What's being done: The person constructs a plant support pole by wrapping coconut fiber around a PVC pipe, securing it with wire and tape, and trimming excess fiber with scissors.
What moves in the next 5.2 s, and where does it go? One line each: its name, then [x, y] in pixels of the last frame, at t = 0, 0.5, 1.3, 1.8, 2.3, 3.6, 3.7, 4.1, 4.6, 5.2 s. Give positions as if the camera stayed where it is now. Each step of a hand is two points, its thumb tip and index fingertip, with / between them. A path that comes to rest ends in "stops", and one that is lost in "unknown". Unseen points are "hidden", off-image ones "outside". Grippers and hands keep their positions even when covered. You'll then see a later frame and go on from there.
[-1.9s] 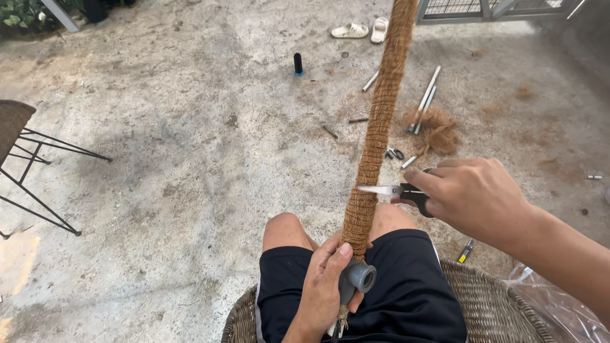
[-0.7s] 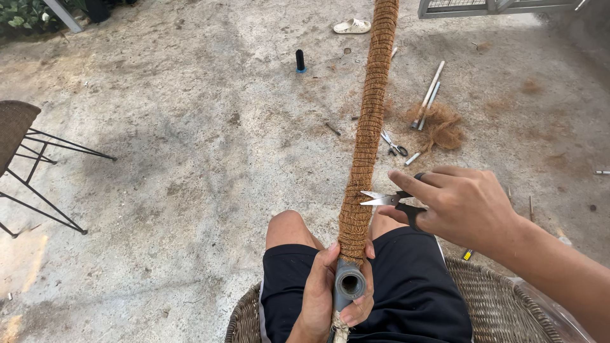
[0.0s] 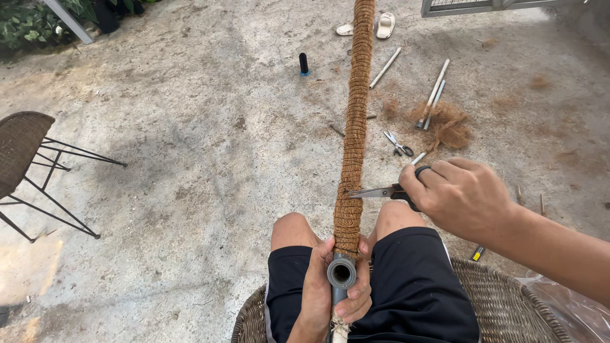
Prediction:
coconut fiber wrapped PVC pole: [356, 124] [360, 128] [364, 131] [354, 132] [382, 131] [403, 112] [407, 111] [394, 112] [399, 116] [413, 121]
black-handled scissors: [392, 191] [387, 194] [381, 201] [384, 200] [405, 185] [424, 211] [423, 210] [410, 194] [415, 190] [428, 202]
left hand: [327, 237]/[365, 250] [329, 236]/[366, 252] [330, 239]/[360, 257] [325, 241]/[354, 257] [343, 251]/[392, 268] [357, 253]/[367, 227] [362, 255]/[368, 230] [364, 252]/[362, 225] [370, 253]/[364, 226] [381, 257]/[368, 231]
right hand: [418, 185]/[408, 169] [419, 188]/[407, 168] [368, 221]/[381, 178] [397, 205]/[393, 177] [368, 213]/[357, 184] [407, 248]/[410, 206] [407, 249]/[416, 211] [400, 227]/[422, 186] [420, 214]/[427, 182] [420, 242]/[442, 203]

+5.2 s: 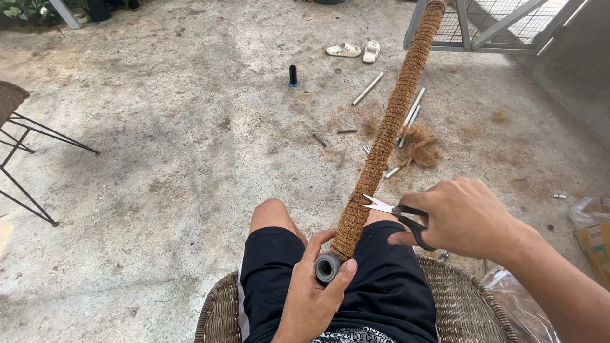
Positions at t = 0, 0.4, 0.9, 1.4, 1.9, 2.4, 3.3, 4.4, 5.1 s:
coconut fiber wrapped PVC pole: [388, 135] [395, 139] [393, 137] [408, 144] [403, 144] [404, 152] [398, 148] [378, 139] [370, 147]
black-handled scissors: [397, 211] [392, 210] [402, 213] [400, 209] [411, 210] [404, 210] [404, 207] [406, 186] [394, 186]
left hand: [353, 261]/[341, 236] [359, 264]/[339, 232] [360, 266]/[336, 229] [363, 270]/[338, 228] [366, 272]/[337, 230] [363, 272]/[340, 230] [358, 270]/[338, 224] [351, 265]/[319, 231] [355, 265]/[317, 231]
right hand: [389, 248]/[410, 213] [389, 236]/[410, 210] [389, 254]/[407, 214] [392, 236]/[420, 214] [402, 238]/[424, 206] [405, 231]/[435, 221] [423, 223]/[420, 199] [417, 207]/[428, 185] [417, 191]/[422, 185]

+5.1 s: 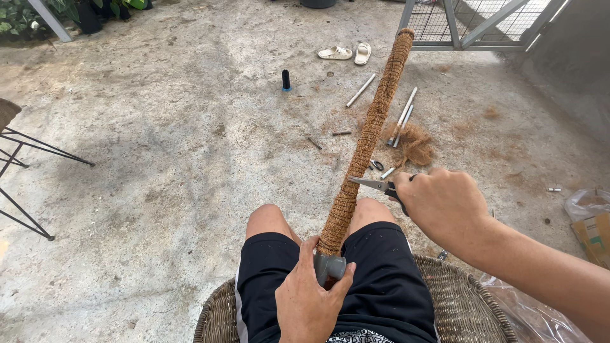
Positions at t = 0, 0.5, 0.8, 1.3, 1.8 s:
coconut fiber wrapped PVC pole: [364, 150] [373, 152] [375, 150] [380, 147] [378, 144]
black-handled scissors: [389, 188] [392, 186] [393, 188] [394, 190] [402, 194]
left hand: [352, 266]/[314, 233] [345, 259]/[321, 237] [346, 259]/[324, 233] [339, 257]/[320, 230] [336, 256]/[316, 240]
right hand: [412, 192]/[416, 186] [397, 205]/[421, 196] [398, 213]/[431, 196] [398, 217]/[430, 203] [430, 196]/[441, 196]

